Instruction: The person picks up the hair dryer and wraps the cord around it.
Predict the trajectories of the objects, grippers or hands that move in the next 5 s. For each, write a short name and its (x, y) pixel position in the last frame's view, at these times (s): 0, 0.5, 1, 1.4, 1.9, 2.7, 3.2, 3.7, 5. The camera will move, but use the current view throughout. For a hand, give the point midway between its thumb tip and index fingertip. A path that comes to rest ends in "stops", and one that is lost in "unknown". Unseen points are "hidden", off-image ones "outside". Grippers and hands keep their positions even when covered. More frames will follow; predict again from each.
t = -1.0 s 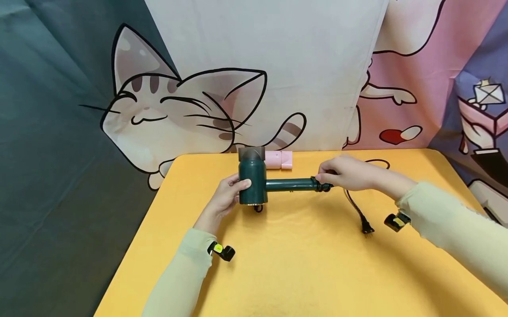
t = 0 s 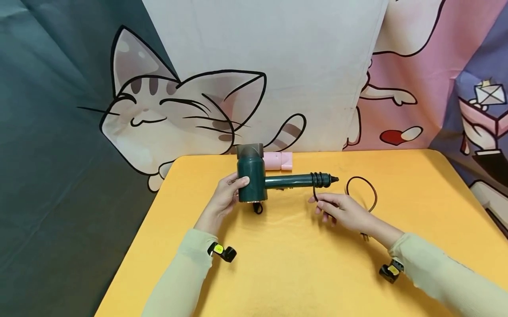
dark green hair dryer with black cord: (267, 182) (269, 182) (270, 186) (272, 190) (272, 192) (268, 182) (264, 176) (265, 176) (269, 187)
right hand: (314, 204) (314, 206) (322, 200) (326, 197) (324, 184) (316, 173) (314, 180) (310, 197) (320, 195)

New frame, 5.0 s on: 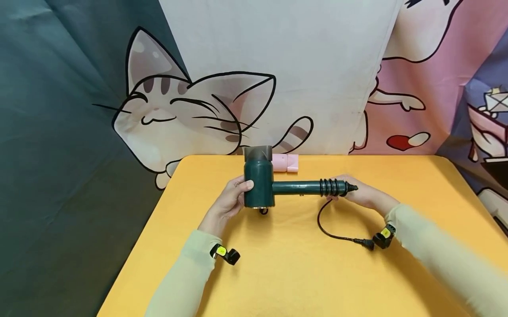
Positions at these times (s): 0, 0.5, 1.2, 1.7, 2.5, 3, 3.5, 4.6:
dark green hair dryer with black cord: (275, 188) (279, 195) (277, 190) (273, 182) (271, 175) (276, 181) (279, 189) (280, 185)
left hand: (256, 181) (262, 185) (260, 182) (255, 174) (251, 168) (257, 174) (261, 180) (262, 176)
right hand: (326, 197) (329, 186) (321, 174) (319, 183) (312, 202) (313, 201) unknown

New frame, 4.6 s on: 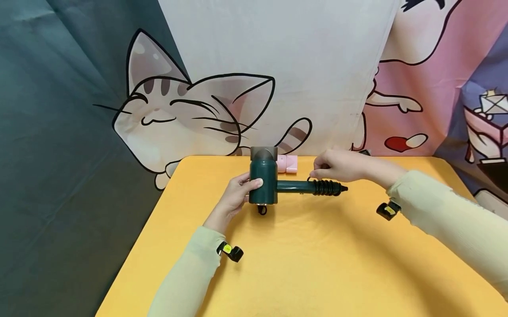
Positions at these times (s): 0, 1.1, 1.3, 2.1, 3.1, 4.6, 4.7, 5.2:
dark green hair dryer with black cord: (279, 186) (276, 176) (277, 178) (284, 197) (282, 205) (305, 190) (309, 186) (332, 172)
left hand: (261, 176) (255, 170) (257, 172) (266, 184) (267, 189) (275, 170) (273, 170) (249, 180)
right hand: (317, 179) (309, 199) (311, 199) (321, 205) (307, 215) (324, 208) (327, 204) (338, 191)

